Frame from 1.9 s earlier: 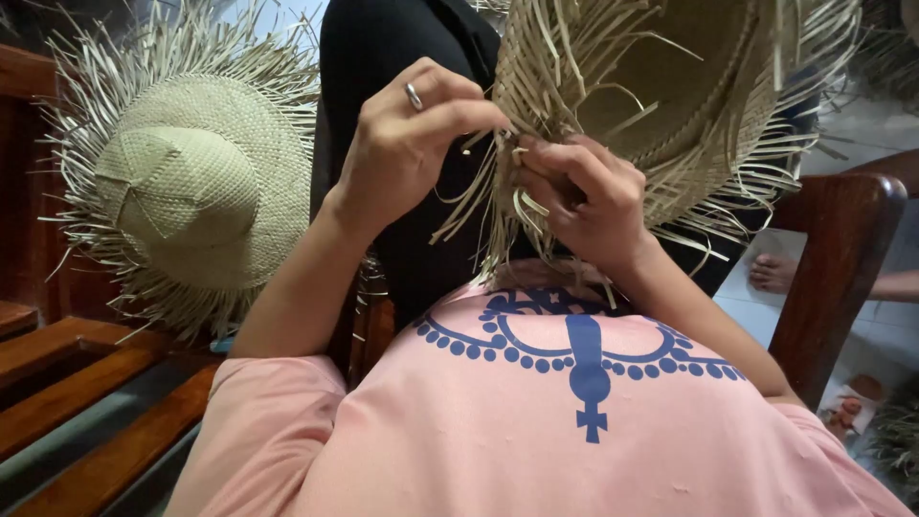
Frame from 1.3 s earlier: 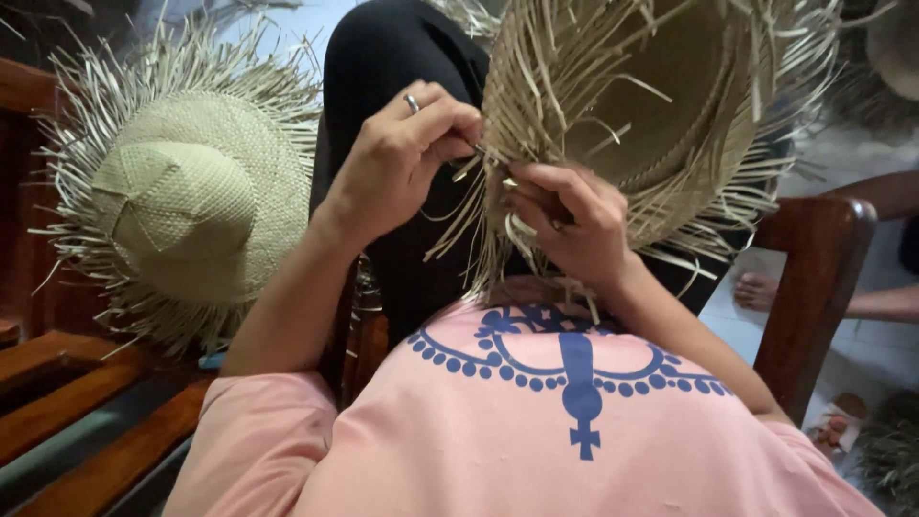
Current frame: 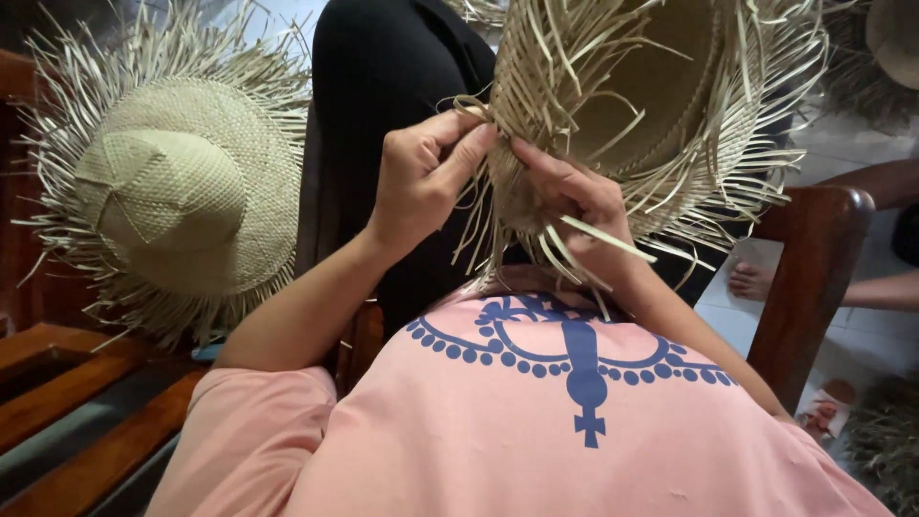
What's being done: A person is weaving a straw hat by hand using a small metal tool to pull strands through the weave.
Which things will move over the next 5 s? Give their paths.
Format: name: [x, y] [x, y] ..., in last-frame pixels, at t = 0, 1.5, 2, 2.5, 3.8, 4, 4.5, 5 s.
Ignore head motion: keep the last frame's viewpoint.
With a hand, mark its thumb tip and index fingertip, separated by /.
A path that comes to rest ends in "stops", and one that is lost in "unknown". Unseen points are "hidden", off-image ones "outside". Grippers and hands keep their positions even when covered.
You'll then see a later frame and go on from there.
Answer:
fringed woven straw hat: [639, 108] [637, 113] [632, 112] [633, 120] [653, 134] [660, 132] [652, 132] [601, 132]
metal weaving tool with wooden handle: [520, 152] [614, 154] [563, 153] [560, 145] [617, 81] [609, 81] [612, 87] [595, 115]
left hand: [493, 118]/[511, 124] [490, 126]/[499, 114] [484, 129]/[490, 114] [494, 135]/[491, 126] [496, 135]/[492, 128] [494, 135]/[494, 126] [493, 135]/[492, 126] [485, 121]/[494, 119]
right hand: [528, 197]/[520, 145] [583, 179]/[603, 142] [533, 144]/[528, 148] [505, 159]/[514, 153] [548, 81]/[552, 72] [544, 67]/[551, 94] [561, 76]/[578, 103] [613, 76]/[627, 57]

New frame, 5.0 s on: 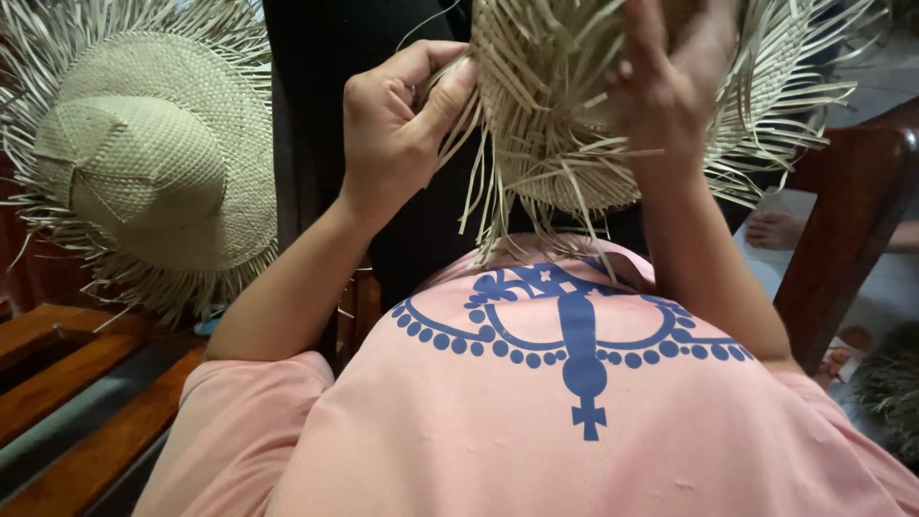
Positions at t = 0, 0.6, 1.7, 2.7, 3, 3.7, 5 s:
fringed woven straw hat: [617, 72] [649, 60] [637, 66] [624, 64] stops
metal weaving tool with wooden handle: [611, 50] [587, 94] [534, 105] [520, 97] [520, 96] [515, 91] [513, 88]
left hand: [472, 65]/[484, 61] [496, 89]/[489, 84] [481, 82]/[489, 73] [481, 83]/[488, 63] stops
right hand: outside [512, 97]/[538, 111] [540, 134]/[540, 105] [540, 125]/[527, 103] [551, 124]/[529, 97] [528, 121]/[525, 96] [528, 120]/[530, 92]

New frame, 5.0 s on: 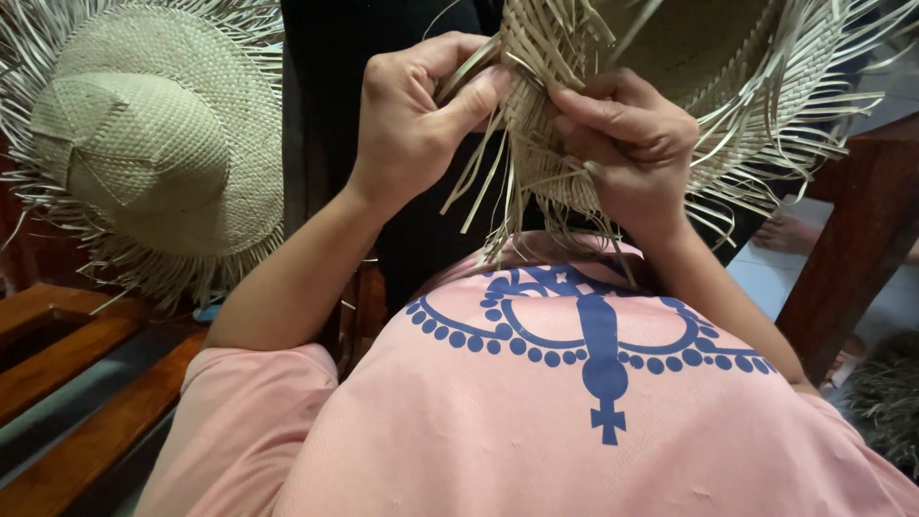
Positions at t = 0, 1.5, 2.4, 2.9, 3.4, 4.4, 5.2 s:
fringed woven straw hat: [668, 69] [705, 37] [708, 37] [715, 35] [711, 41] [732, 20] [729, 13]
left hand: [513, 74]/[517, 63] [514, 72]/[522, 51] [502, 53]/[512, 51] [514, 88]/[514, 64] [515, 89]/[512, 70] [496, 81]/[509, 92] [491, 69]/[491, 67]
right hand: [556, 120]/[563, 91] [559, 118]/[558, 86] [550, 118]/[560, 92] [578, 92]/[562, 96] [551, 86]/[554, 84] [564, 125]/[579, 97] [562, 132]/[576, 99]

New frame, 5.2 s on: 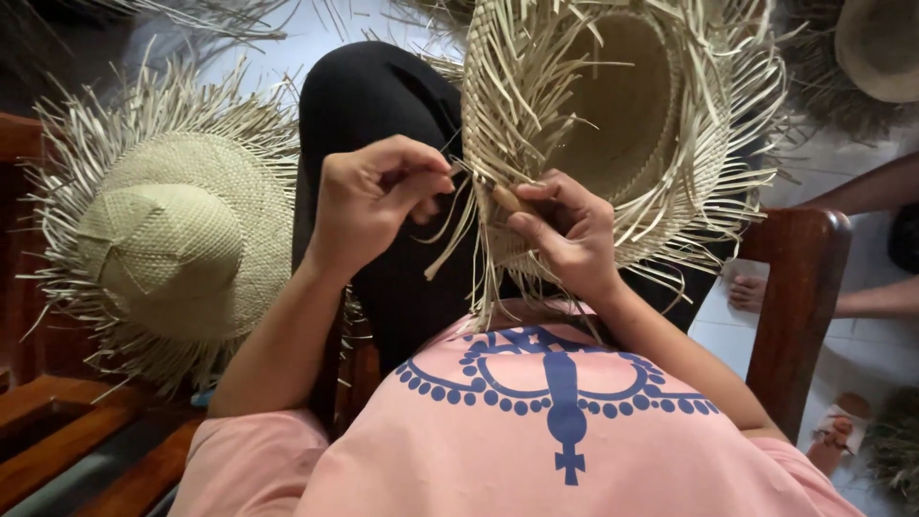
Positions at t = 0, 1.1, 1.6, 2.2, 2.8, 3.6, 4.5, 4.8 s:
fringed woven straw hat: [615, 132] [614, 131] [610, 135] [605, 145] [613, 153] [606, 151] [598, 154] [598, 156]
metal weaving tool with wooden handle: [495, 190] [498, 190] [493, 193] [495, 190] [497, 188] [501, 199] [520, 221] [524, 227]
left hand: [448, 177]/[447, 176] [443, 172]/[451, 168] [440, 166]/[439, 159] [450, 150]/[450, 155] [475, 192]/[463, 187] [471, 170]/[485, 184] [460, 179]/[471, 157] [454, 175]/[471, 159]
right hand: [511, 217]/[519, 193] [517, 214]/[521, 192] [502, 215]/[509, 195] [516, 209]/[519, 196] [519, 209]/[523, 188] [512, 231]/[499, 200] [539, 249]/[526, 213] [543, 254]/[532, 220]

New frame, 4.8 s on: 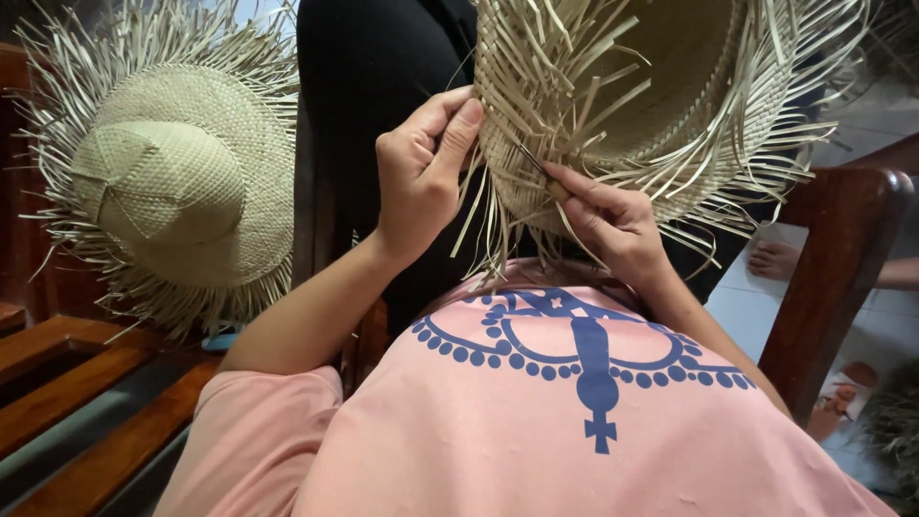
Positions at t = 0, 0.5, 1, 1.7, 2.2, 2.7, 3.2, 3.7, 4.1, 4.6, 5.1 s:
fringed woven straw hat: [643, 93] [641, 94] [647, 97] [642, 100] [641, 96] [635, 100] stops
metal weaving tool with wooden handle: [547, 177] [559, 170] [567, 132] [565, 113] [584, 128] [543, 149] [536, 145] [532, 145] [530, 141] [527, 139] [529, 152]
left hand: [474, 110]/[494, 92] [481, 110]/[490, 100] [490, 117]/[497, 111] [480, 112]/[498, 119] [495, 122]/[502, 115] [492, 124]/[499, 116] [487, 121]/[499, 112] [485, 122]/[497, 113] [488, 125]/[495, 118] [486, 126]/[494, 115] [479, 104]/[485, 122]
right hand: [566, 208]/[557, 169] [561, 191]/[560, 151] [513, 155]/[529, 145] [521, 132]/[563, 169] [591, 149]/[583, 87] [559, 166]/[554, 141] [553, 167]/[546, 141] [545, 172]/[546, 145] [542, 163]/[540, 143] [539, 161]/[538, 135] [537, 175]/[540, 146]

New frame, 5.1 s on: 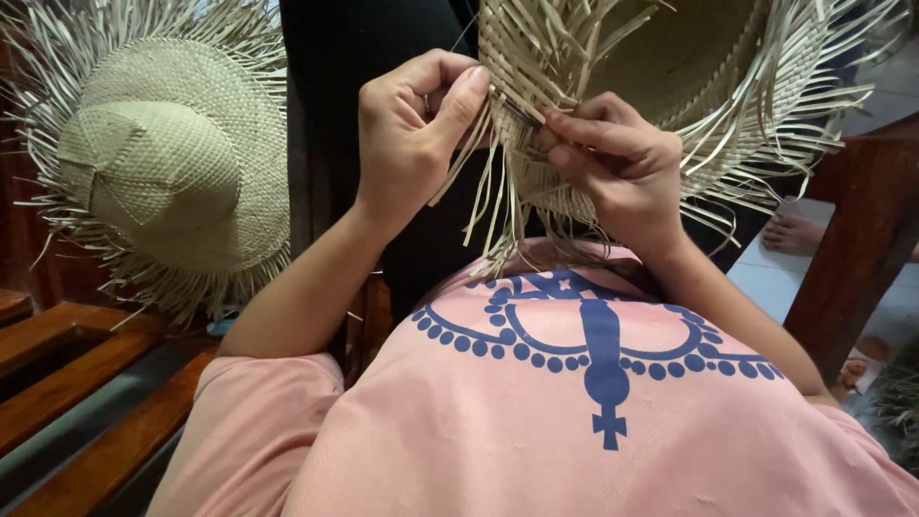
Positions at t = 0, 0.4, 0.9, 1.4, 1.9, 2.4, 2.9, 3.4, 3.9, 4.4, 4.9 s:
fringed woven straw hat: [658, 72] [660, 69] [668, 67] [677, 67] [677, 66] [678, 68] [676, 73] [674, 75] [673, 74] [657, 69] [653, 75]
metal weaving tool with wooden handle: [540, 128] [543, 126] [545, 126] [539, 118] [535, 114] [539, 117] [533, 120] [535, 121] [535, 125] [549, 139] [559, 153]
left hand: [485, 76]/[492, 96] [480, 83]/[489, 100] [503, 114]/[500, 110] [463, 94]/[499, 100] [468, 121]/[498, 134] [487, 95]/[485, 91] [488, 89]/[471, 66] [461, 67]/[479, 76] [517, 109]/[499, 156] [494, 96]/[510, 87] [485, 84]/[503, 72]
right hand: [549, 153]/[552, 122] [549, 139]/[559, 129] [549, 123]/[568, 120] [547, 138]/[564, 124] [543, 135]/[564, 122] [548, 139]/[569, 131] [540, 140]/[565, 132] [537, 142]/[558, 124] [531, 144]/[553, 122] [561, 171]/[551, 131] [573, 184]/[562, 152]

